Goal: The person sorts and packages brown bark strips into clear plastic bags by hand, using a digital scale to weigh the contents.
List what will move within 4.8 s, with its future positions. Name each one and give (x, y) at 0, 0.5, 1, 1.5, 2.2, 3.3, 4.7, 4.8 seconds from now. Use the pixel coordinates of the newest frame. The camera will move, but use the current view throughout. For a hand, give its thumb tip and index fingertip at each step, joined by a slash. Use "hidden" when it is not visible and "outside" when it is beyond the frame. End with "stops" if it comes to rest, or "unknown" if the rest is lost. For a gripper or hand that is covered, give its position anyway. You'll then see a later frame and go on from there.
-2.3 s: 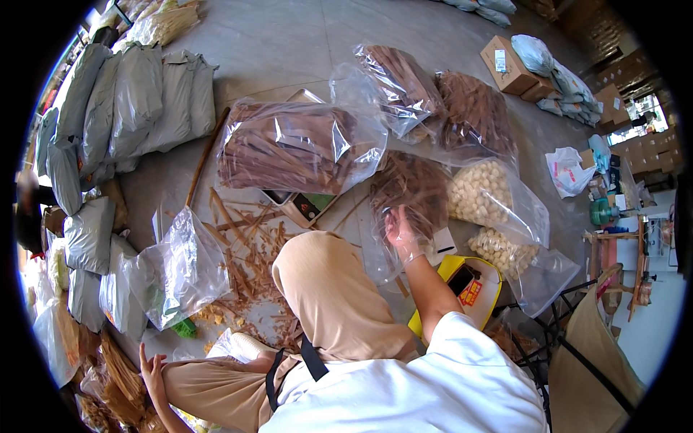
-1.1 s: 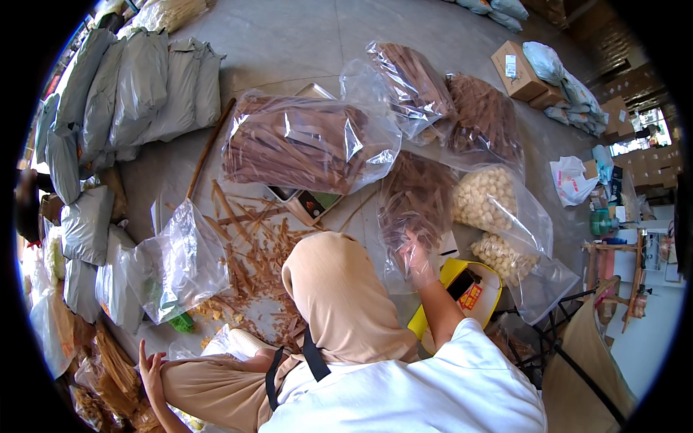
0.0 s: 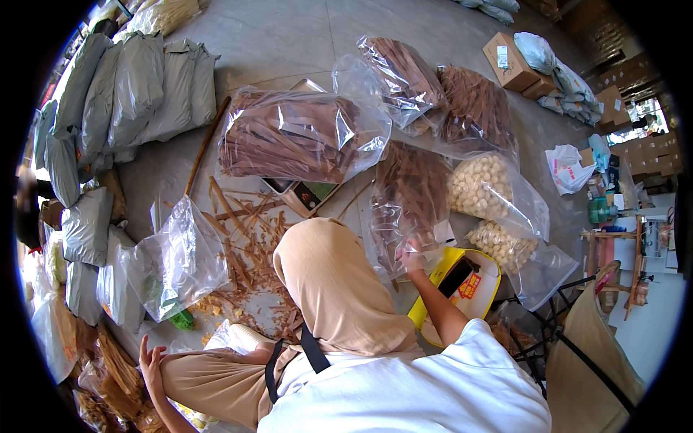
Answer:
right hand: (401, 249)/(402, 245) (404, 213)/(404, 193) (403, 227)/(405, 224) (403, 309)/(409, 309) (277, 209)/(258, 195) (412, 251)/(417, 228) (409, 204)/(412, 181) (409, 201)/(414, 179)

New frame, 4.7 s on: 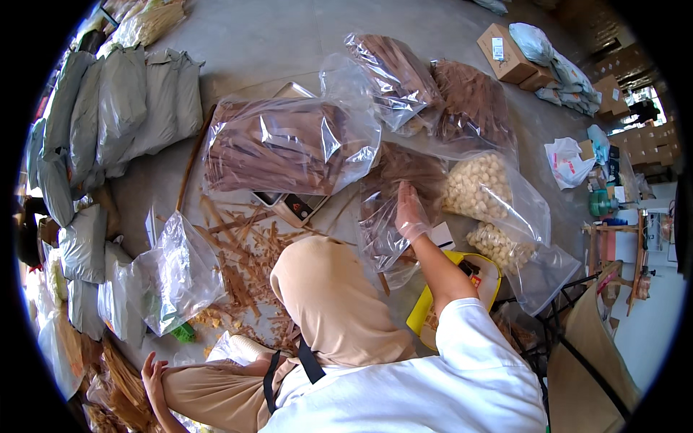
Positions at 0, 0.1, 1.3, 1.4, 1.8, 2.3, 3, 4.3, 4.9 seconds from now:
short narrow bark strip: (383, 284) (383, 284) (390, 288) (390, 288) (401, 256) hidden hidden hidden hidden
flat brown bark strip: hidden hidden hidden hidden hidden hidden hidden (396, 279) (416, 300)
right hand: (402, 208)/(404, 184) (402, 205)/(406, 181) (397, 296)/(395, 293) (397, 296)/(396, 294) (398, 244)/(392, 250) (268, 328)/(249, 327) (393, 272)/(389, 268) (397, 288)/(397, 291) (440, 328)/(439, 332)

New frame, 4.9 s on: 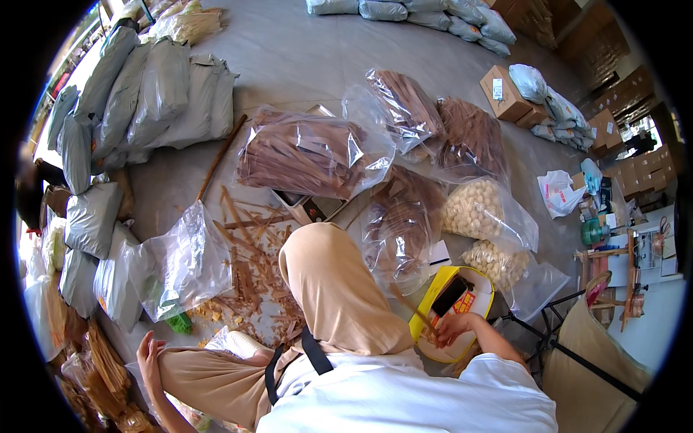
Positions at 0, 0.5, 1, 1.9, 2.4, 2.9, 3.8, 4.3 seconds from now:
full clear bag of bark strips: (309, 153) (309, 153) (309, 153) (294, 164) (251, 197) (262, 288) (246, 316) (252, 323)
flat brown bark strip: (415, 310) (393, 196) hidden hidden hidden hidden hidden hidden
left hand: (153, 340)/(152, 331) (155, 342)/(153, 334) (156, 353)/(153, 343) (160, 356)/(156, 346) (163, 354)/(147, 340) (246, 323)/(238, 308) (201, 340)/(204, 346) (219, 343)/(203, 329)
right hand: (437, 336)/(435, 341) (399, 203)/(398, 213) (373, 142)/(372, 147) (393, 153)/(377, 155) (243, 106)/(244, 113) (212, 339)/(214, 330) (285, 257)/(286, 267) (282, 330)/(276, 317)

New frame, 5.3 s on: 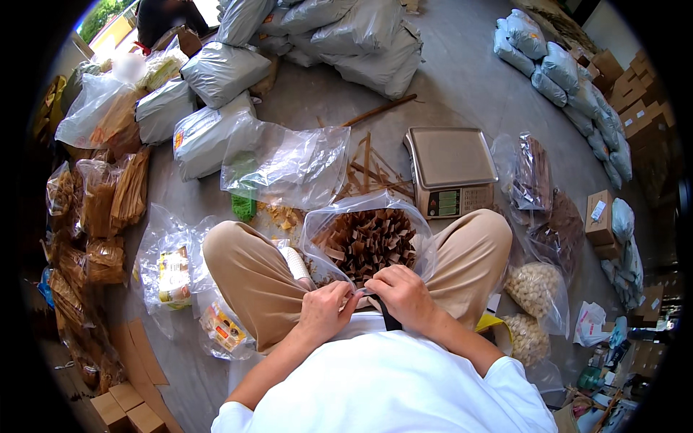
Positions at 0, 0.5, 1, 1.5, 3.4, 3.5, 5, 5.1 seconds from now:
full clear bag of bark strips: (366, 242) (371, 238) (369, 244) (367, 248) (373, 228) (373, 229) (370, 222) (370, 222)
left hand: (359, 295)/(350, 293) (349, 306)/(342, 306) (355, 294)/(343, 299) (350, 312)/(343, 313) (349, 297)/(344, 296) (349, 299)/(345, 297) (363, 269)/(351, 268) (364, 266)/(357, 267)
right hand: (377, 293)/(373, 285) (370, 294)/(367, 286) (379, 209)/(375, 187) (388, 203)/(389, 202) (364, 286)/(355, 281) (360, 284)/(359, 281) (375, 262)/(365, 257) (376, 260)/(366, 255)

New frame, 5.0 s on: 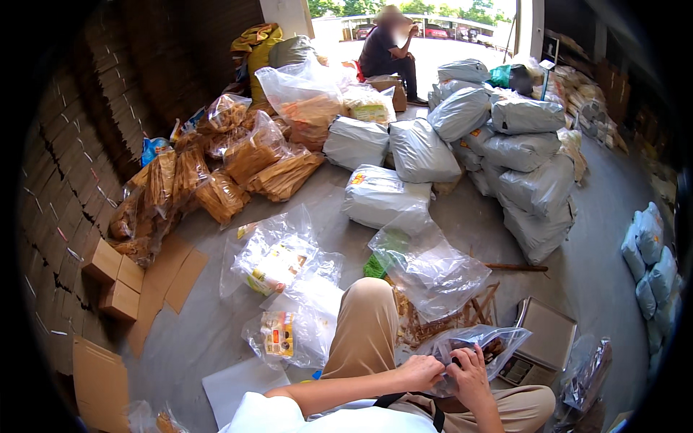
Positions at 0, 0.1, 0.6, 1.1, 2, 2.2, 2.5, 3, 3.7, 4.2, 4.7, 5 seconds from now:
full clear bag of bark strips: (472, 351) (470, 352) (489, 350) (499, 364) (504, 363) (504, 364) (504, 369) (495, 380) (498, 379) (480, 370) (494, 367) (486, 372)
left hand: (442, 380)/(433, 374) (444, 378)/(437, 375) (431, 400)/(425, 398) (414, 397)/(410, 396) (434, 385)/(423, 380) (433, 388)/(422, 385) (427, 394)/(423, 390) (426, 394)/(418, 391) (423, 393)/(414, 390) (419, 397)/(405, 396) (420, 394)/(408, 391) (412, 394)/(408, 391)
right hand: (453, 380)/(452, 372) (456, 379)/(453, 372) (445, 397)/(442, 390) (430, 393)/(429, 386) (438, 383)/(440, 377) (441, 384)/(444, 378) (440, 387)/(441, 383) (463, 374)/(462, 372) (507, 339)/(507, 339) (539, 327)/(540, 327) (446, 374)/(438, 399) (431, 376)/(422, 395)

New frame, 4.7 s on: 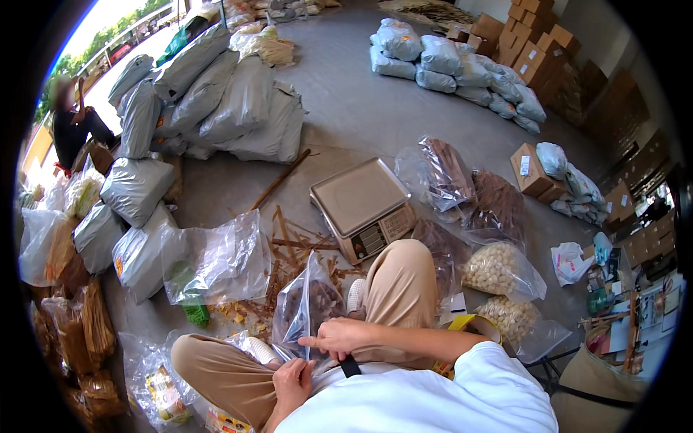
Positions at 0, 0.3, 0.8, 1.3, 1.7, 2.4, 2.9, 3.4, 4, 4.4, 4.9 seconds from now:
full clear bag of bark strips: (309, 309) (313, 310) (316, 288) (460, 141) (524, 178) (512, 182) (512, 182) (512, 182) (512, 182) (512, 182) hidden
partly filled clear bag of bark strips: (442, 257) (442, 257) (442, 257) (442, 257) (442, 257) (442, 257) (449, 255) (467, 253) (472, 248) (438, 222) (429, 218)
left hand: (314, 364)/(304, 373) (312, 368)/(307, 371) (269, 363)/(267, 360) (209, 334)/(197, 322) (212, 332)/(203, 321) (212, 326)/(208, 320) (210, 331)/(206, 326) (211, 332)/(208, 325) (244, 323)/(240, 291) (310, 306)/(295, 249) (209, 320)/(194, 289)
right hand: (301, 338)/(331, 349) (302, 344)/(320, 359) (305, 271)/(309, 295) (498, 107)/(477, 115) (482, 224)/(481, 224) (416, 320)/(411, 317) (437, 292)/(432, 290) (480, 258)/(474, 251) (498, 217)/(488, 205) (477, 163)/(462, 141) (514, 165)/(504, 149)

